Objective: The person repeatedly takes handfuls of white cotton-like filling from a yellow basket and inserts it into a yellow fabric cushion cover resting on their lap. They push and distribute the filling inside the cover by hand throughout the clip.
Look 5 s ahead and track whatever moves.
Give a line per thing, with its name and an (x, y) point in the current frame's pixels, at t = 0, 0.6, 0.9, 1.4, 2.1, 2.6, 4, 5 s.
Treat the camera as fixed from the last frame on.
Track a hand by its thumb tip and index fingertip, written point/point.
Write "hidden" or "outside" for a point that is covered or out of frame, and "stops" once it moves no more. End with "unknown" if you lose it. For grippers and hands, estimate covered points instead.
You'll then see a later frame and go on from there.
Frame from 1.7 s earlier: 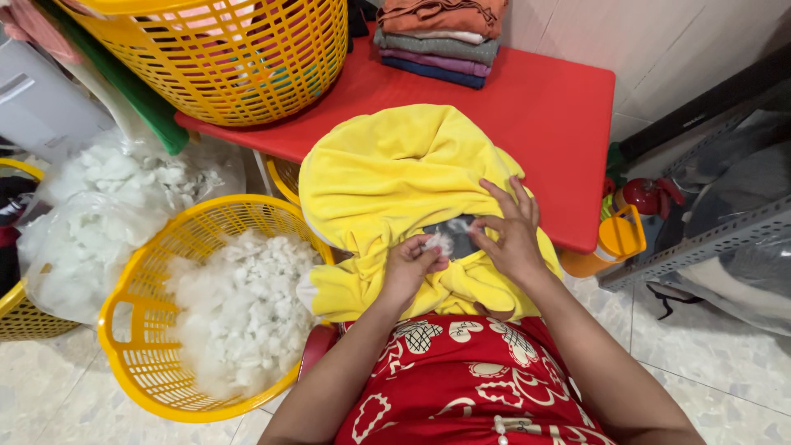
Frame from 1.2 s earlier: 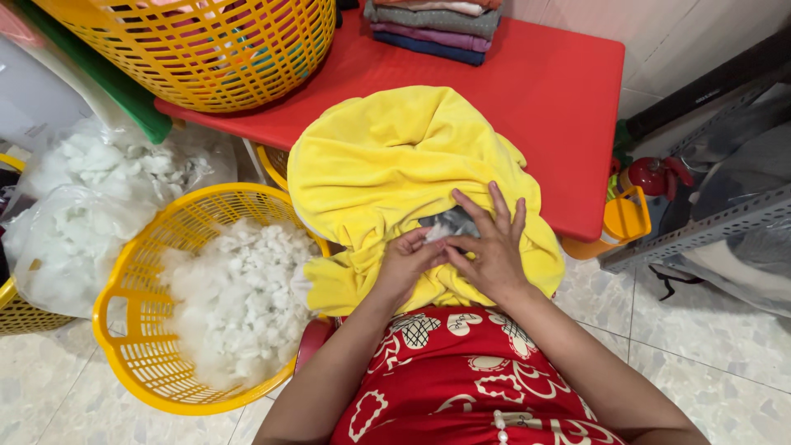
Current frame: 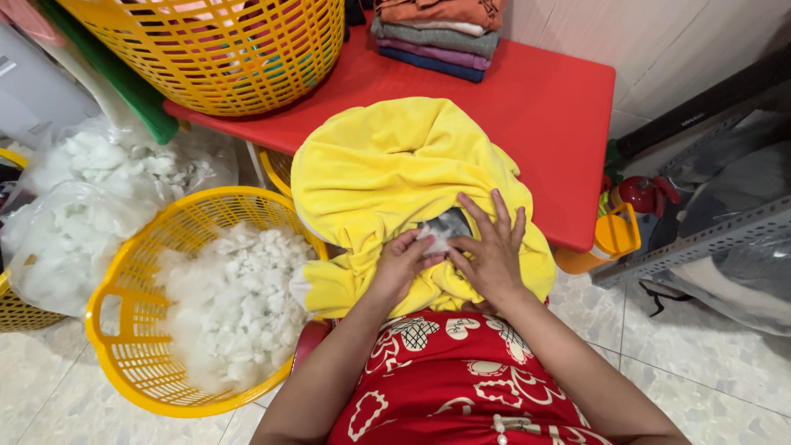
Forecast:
wad of white filling: hidden hidden hidden hidden hidden hidden (450, 254) (418, 237)
left hand: (428, 242)/(434, 235) (434, 248)/(433, 235) (434, 249)/(434, 234) (435, 250)/(438, 236) (243, 288)/(226, 291) (370, 250)/(376, 238) (426, 227)/(427, 217) (421, 240)/(420, 234)
right hand: (448, 254)/(452, 248) (453, 225)/(457, 214) (460, 236)/(464, 232) (443, 257)/(443, 250) (466, 260)/(455, 246) (460, 244)/(453, 228) (458, 266)/(460, 259) (441, 223)/(442, 210)

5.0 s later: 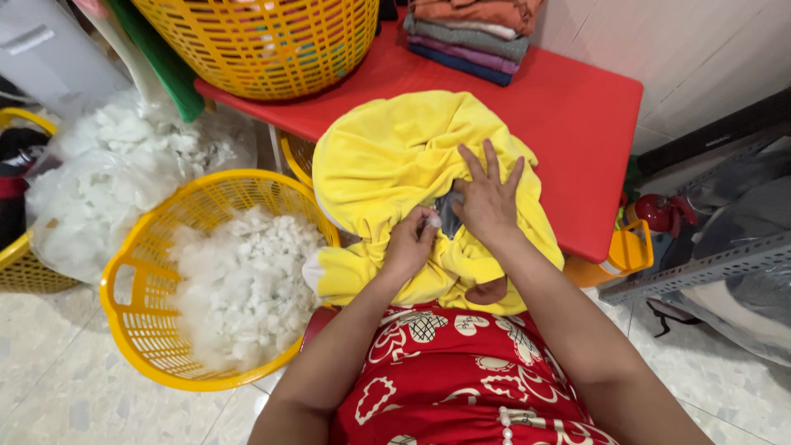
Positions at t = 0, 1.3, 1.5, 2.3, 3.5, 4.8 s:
wad of white filling: (433, 221) (431, 219) (436, 224) (464, 219) (442, 232) (459, 228)
left hand: (436, 224)/(435, 218) (433, 221)/(439, 212) (437, 225)/(446, 216) (473, 221)/(467, 212) (447, 234)/(456, 226) (470, 232)/(471, 221)
right hand: (457, 209)/(459, 196) (454, 227)/(452, 219) (472, 239)/(473, 235) (482, 244)/(479, 212) (468, 247)/(473, 243) (464, 250)/(474, 225)

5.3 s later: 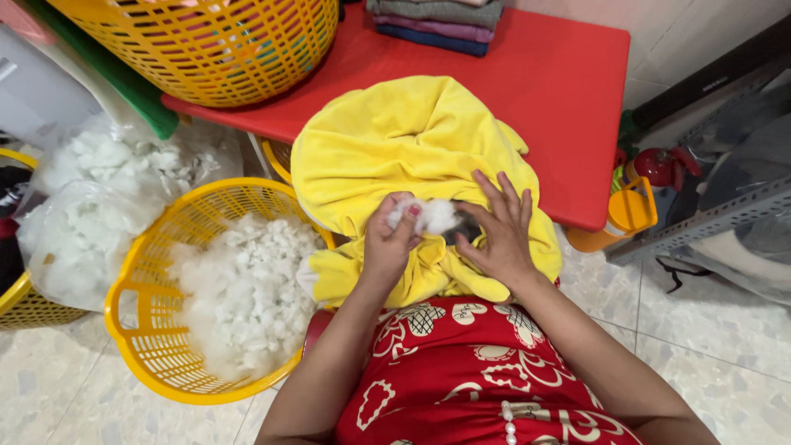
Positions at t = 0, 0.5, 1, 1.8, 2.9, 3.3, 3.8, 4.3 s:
wad of white filling: (423, 215) (425, 219) (436, 215) (382, 212) hidden hidden hidden hidden
small tuft of white filling: hidden hidden hidden hidden (459, 217) (457, 193) (466, 200) (466, 219)
left hand: (416, 208)/(418, 202) (414, 213)/(415, 205) (446, 217)/(443, 204) (396, 210)/(395, 192) (446, 236)/(449, 220) (444, 227)/(442, 204) (438, 229)/(443, 214) (438, 237)/(441, 216)
right hand: (457, 241)/(458, 210) (460, 233)/(461, 218) (454, 229)/(453, 205) (393, 241)/(381, 185) (467, 221)/(461, 209) (460, 209)/(459, 180) (469, 214)/(471, 197) (476, 234)/(470, 220)

